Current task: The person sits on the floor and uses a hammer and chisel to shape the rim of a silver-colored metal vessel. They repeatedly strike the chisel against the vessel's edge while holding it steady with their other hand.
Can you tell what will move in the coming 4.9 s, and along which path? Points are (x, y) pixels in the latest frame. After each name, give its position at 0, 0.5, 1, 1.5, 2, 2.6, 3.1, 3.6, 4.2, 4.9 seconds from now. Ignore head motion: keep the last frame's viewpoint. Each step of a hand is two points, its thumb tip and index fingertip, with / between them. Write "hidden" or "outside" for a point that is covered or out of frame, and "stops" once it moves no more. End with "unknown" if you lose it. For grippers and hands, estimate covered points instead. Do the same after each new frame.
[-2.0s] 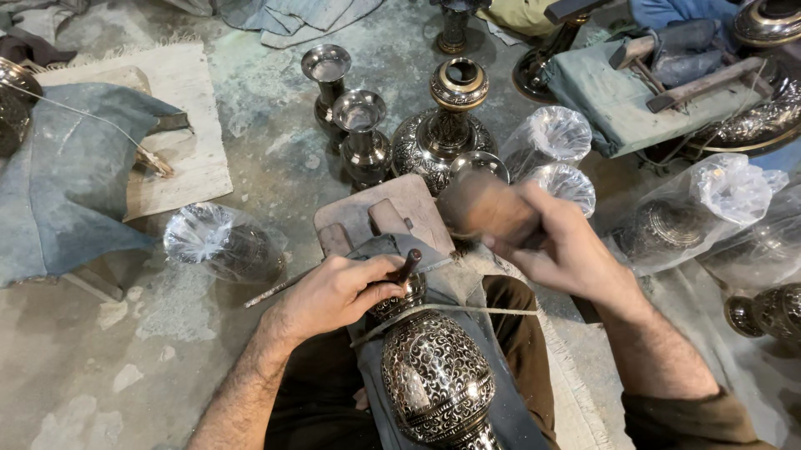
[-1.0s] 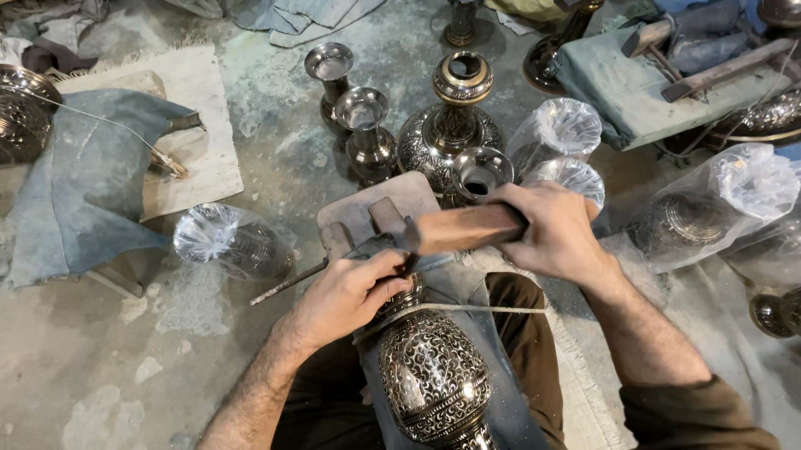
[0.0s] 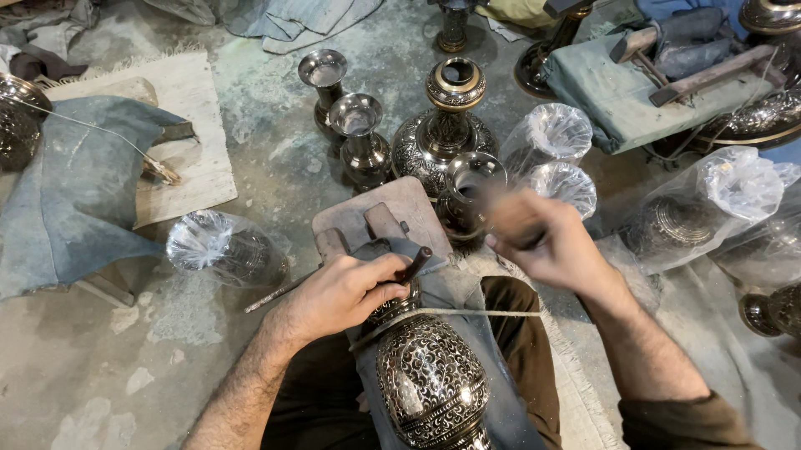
wooden mallet stick: (513, 217) (524, 211) (508, 217) (578, 196) (483, 224) (495, 228) (502, 232) (508, 204) (476, 230) (487, 238)
right hand: (510, 247)/(504, 221) (500, 248)/(498, 214) (498, 250)/(502, 223) (493, 234)/(502, 202) (486, 247)/(486, 222) (492, 248)/(487, 223) (498, 244)/(501, 227) (497, 247)/(492, 223) (474, 247)/(480, 219) (487, 254)/(481, 227)

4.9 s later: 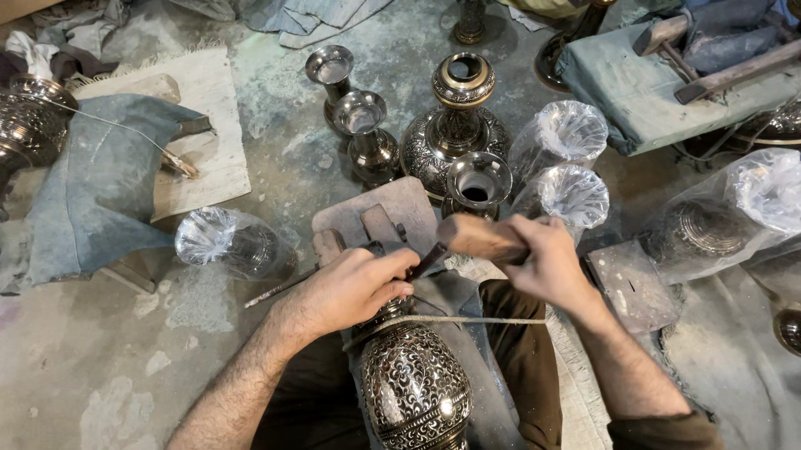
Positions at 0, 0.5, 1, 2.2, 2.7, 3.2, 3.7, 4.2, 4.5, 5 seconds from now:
wooden mallet stick: (494, 240) (503, 231) (527, 211) (496, 220) (557, 223) (525, 194) (521, 225) (500, 235) (498, 236) (521, 230)
right hand: (494, 256)/(488, 228) (501, 257)/(503, 237) (494, 256)/(495, 220) (488, 256)/(499, 222) (465, 272)/(474, 258) (488, 252)/(492, 227) (504, 270)/(514, 258) (503, 263)/(508, 241) (508, 266)/(512, 248) (511, 273)/(512, 252)

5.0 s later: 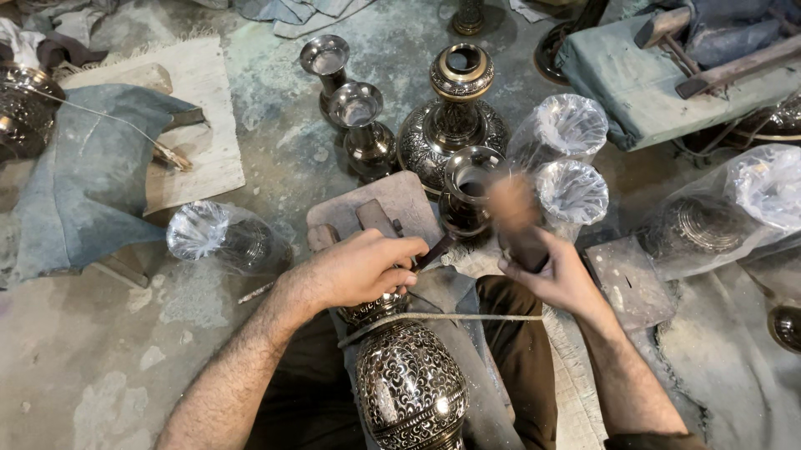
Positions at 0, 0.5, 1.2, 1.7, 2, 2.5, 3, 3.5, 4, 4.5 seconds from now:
wooden mallet stick: (518, 225) (502, 240) (526, 345) (542, 413) (522, 391) (491, 297) (526, 238) (501, 244) (535, 212) (500, 257)
small dark metal chisel: (431, 255) (351, 231) (339, 295) (346, 295) (331, 291) (428, 240) (434, 248) (429, 256) stops
left hand: (416, 280)/(425, 254) (368, 247)/(371, 227) (355, 323)/(353, 301) (361, 320)/(358, 300) (345, 312)/(342, 295) (419, 263)/(419, 242) (417, 278)/(421, 255) (418, 284)/(417, 262) (418, 287)/(423, 259) (420, 287)/(424, 262)
right hand: (508, 269)/(509, 247) (501, 277)/(511, 246) (515, 445)/(528, 420) (514, 432)/(526, 400) (514, 432)/(523, 396) (499, 340)/(503, 282) (507, 273)/(523, 221) (507, 272)/(521, 220) (510, 261)/(527, 212) (509, 285)/(529, 239)

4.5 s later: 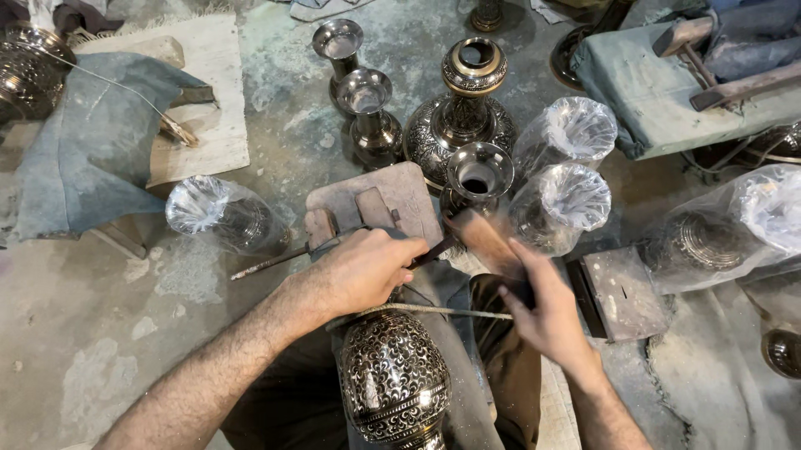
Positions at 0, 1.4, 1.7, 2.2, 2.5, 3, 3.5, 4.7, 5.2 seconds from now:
wooden mallet stick: (498, 256) (541, 184) (509, 196) (525, 196) (491, 236) (549, 186) (499, 224) (479, 259) (495, 218)
small dark metal chisel: (432, 252) (408, 242) (407, 246) (419, 250) (426, 254) (416, 242) (407, 238) (406, 244) (404, 250)
left hand: (415, 279)/(421, 254) (399, 270)/(402, 242) (395, 273)/(397, 248) (402, 276)/(410, 250) (404, 278)/(414, 255) (396, 270)/(405, 244) (394, 272)/(396, 245) (393, 275)/(399, 249) (393, 278)/(401, 254)
right hand: (505, 286)/(529, 240) (503, 236)/(524, 183) (497, 246)/(507, 188) (489, 245)/(501, 229) (490, 266)/(497, 239) (500, 263)/(511, 203) (521, 253)/(512, 203) (492, 289)/(489, 267) (503, 235)/(503, 201)

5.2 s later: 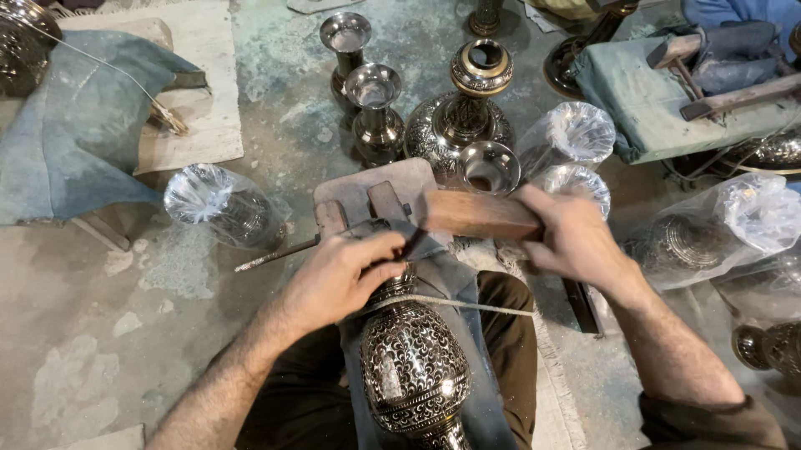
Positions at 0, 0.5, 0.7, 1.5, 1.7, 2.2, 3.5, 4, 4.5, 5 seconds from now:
wooden mallet stick: (498, 216) (498, 196) (518, 207) (547, 148) (523, 151) (516, 200) (504, 158) (486, 193) (508, 217) (483, 170)
small dark metal chisel: (409, 245) (395, 246) (408, 247) (402, 244) (393, 247) (403, 253) (391, 246) (386, 260) (376, 252) (383, 259)
left hand: (399, 273)/(406, 249) (389, 271)/(388, 241) (395, 274)/(399, 248) (396, 271)/(394, 241) (392, 274)/(393, 245) (397, 277)/(400, 251) (393, 276)/(394, 254) (388, 275)/(384, 259) stops
right hand: (506, 232)/(507, 199) (520, 217)/(518, 192) (524, 239)/(529, 211) (524, 218)/(528, 194) (520, 210)/(514, 179) (539, 224)/(530, 192) (530, 207)/(531, 179) (515, 173)/(499, 170) (545, 233)/(540, 215) (524, 203)/(500, 174)

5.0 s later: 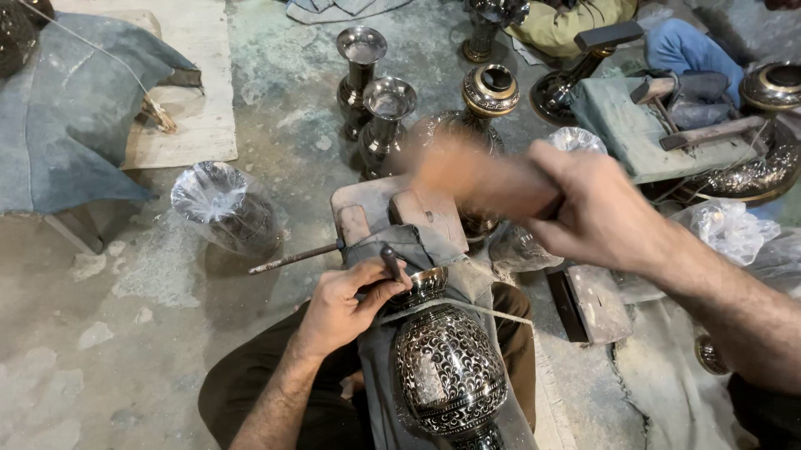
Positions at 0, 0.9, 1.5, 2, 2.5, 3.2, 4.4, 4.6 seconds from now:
wooden mallet stick: (501, 183) (485, 221) (476, 194) (445, 202) (371, 215) (468, 228) (348, 225) (325, 255)
small dark metal chisel: (393, 266) (390, 282) (369, 271) (372, 281) (362, 281) (376, 296) (357, 287) (361, 300)
left hand: (399, 286)/(400, 267) (401, 293)/(401, 281) (388, 289)/(382, 269) (389, 293)/(384, 280) (386, 293)/(380, 280) (393, 301)/(388, 293) (384, 295)/(380, 286) (386, 301)/(377, 293)
right hand: (537, 215)/(518, 187) (508, 229)/(486, 203) (512, 224)/(506, 191) (469, 195)/(449, 179) (413, 199)/(398, 186) (479, 217)/(466, 209) (389, 203)/(369, 195) (378, 230)/(363, 218)

